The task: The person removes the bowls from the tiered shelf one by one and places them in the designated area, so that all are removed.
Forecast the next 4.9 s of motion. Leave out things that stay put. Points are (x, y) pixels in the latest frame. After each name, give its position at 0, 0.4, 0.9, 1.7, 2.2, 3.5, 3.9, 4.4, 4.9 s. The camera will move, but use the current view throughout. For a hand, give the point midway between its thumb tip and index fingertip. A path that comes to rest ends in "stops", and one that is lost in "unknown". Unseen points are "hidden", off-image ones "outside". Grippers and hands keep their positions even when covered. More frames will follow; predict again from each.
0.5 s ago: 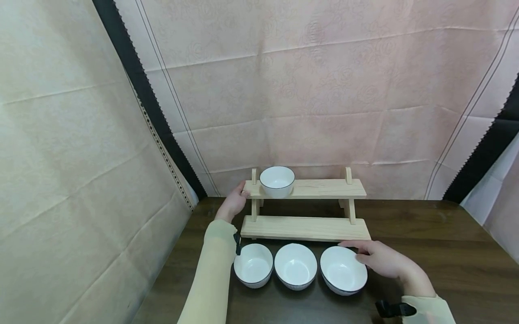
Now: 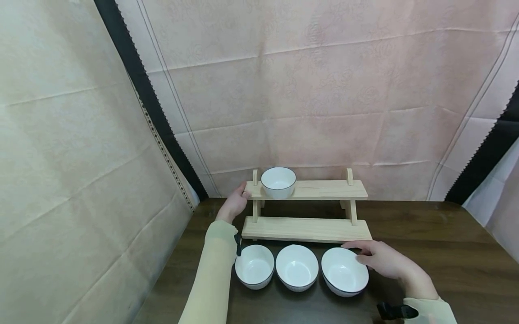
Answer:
right hand: (347, 254) (347, 254) (348, 250) (351, 236) (332, 210) (295, 179) (292, 177) (288, 179) (288, 180)

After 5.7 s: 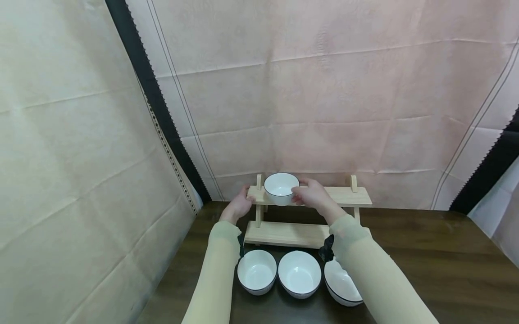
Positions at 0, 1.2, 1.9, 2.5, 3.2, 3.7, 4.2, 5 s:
white bowl with dark rim: (281, 188) (282, 190) (289, 194) (310, 207) (347, 225) (378, 240) (398, 261) (402, 279)
right hand: (292, 186) (294, 186) (300, 194) (323, 209) (362, 225) (393, 240) (411, 255) (413, 269)

